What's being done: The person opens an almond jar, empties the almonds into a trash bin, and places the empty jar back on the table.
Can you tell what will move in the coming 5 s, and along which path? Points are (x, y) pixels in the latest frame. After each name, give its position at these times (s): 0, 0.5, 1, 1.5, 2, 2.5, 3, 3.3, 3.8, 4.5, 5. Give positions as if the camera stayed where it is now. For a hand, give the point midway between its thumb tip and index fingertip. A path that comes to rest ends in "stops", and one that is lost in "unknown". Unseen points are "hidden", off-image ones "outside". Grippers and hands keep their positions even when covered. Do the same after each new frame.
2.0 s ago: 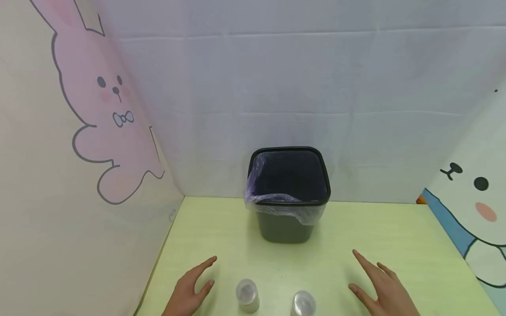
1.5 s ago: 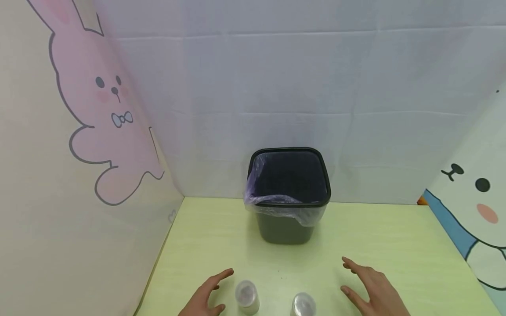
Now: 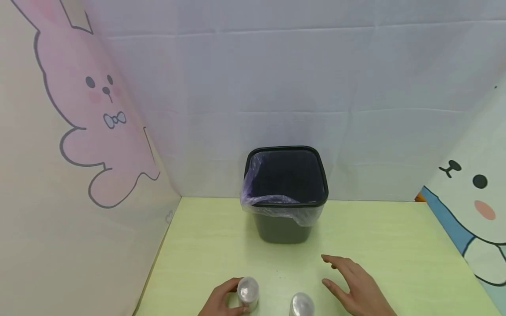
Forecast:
clear plastic almond jar: (248, 298) (252, 284) (257, 272) (266, 266) (274, 263) (280, 262) (281, 261) (282, 262) (283, 265) stops
translucent round jar lid: (248, 289) (255, 275) (267, 267) (280, 261) (290, 259) (296, 259) (298, 258) (300, 257) (299, 258) (298, 260) (298, 262)
left hand: (248, 295) (252, 284) (262, 274) (271, 265) (279, 263) (285, 263) (286, 263) (287, 264) (289, 268) stops
right hand: (319, 270) (312, 267) (307, 264) (300, 262) (294, 260) (293, 258) (293, 257) (294, 256) (294, 258) stops

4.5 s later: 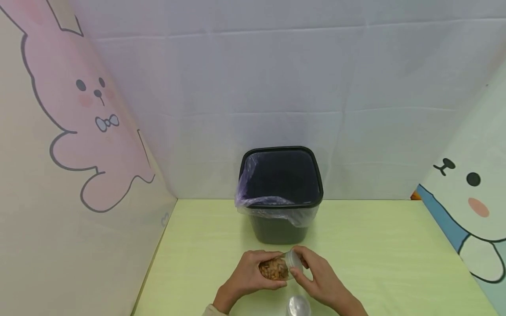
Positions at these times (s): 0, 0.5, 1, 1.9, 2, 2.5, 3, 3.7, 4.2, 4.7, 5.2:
translucent round jar lid: (294, 262) (294, 264) (297, 258) (304, 260) (305, 260) (303, 263) (298, 265) (296, 266) (295, 267) (296, 269) (297, 265)
left hand: (285, 270) (286, 272) (287, 267) (294, 269) (295, 270) (295, 275) (289, 273) stops

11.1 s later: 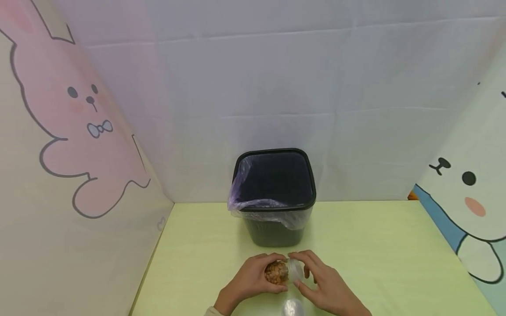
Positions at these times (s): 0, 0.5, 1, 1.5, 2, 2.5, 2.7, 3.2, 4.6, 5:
clear plastic almond jar: (278, 272) (280, 272) (280, 271) (278, 272) (278, 271) (276, 268) (276, 268) (277, 269) (261, 255) (256, 243)
translucent round jar lid: (295, 270) (296, 269) (296, 269) (294, 267) (295, 267) (299, 267) (301, 269) (305, 270) (308, 283) (308, 282)
left hand: (286, 275) (287, 275) (286, 274) (285, 275) (286, 274) (283, 272) (283, 271) (284, 272) (267, 260) (262, 249)
right hand: (290, 268) (291, 267) (291, 269) (291, 266) (291, 267) (296, 267) (299, 267) (302, 269) (311, 282) (312, 269)

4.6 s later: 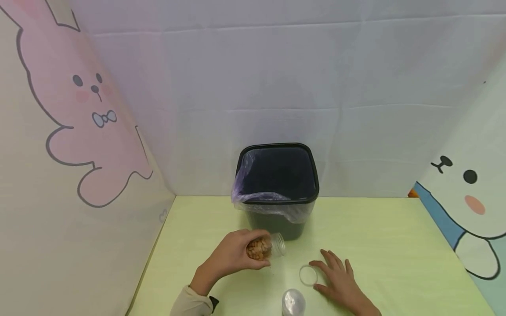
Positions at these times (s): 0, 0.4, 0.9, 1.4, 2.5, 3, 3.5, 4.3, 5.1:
clear plastic almond jar: (263, 248) (259, 235) (258, 215) (259, 179) (261, 172) stops
left hand: (269, 252) (265, 241) (264, 219) (263, 183) (262, 173) stops
right hand: (311, 275) (312, 263) (320, 219) (323, 177) (316, 173) (315, 173) (313, 173) (316, 175) (314, 171)

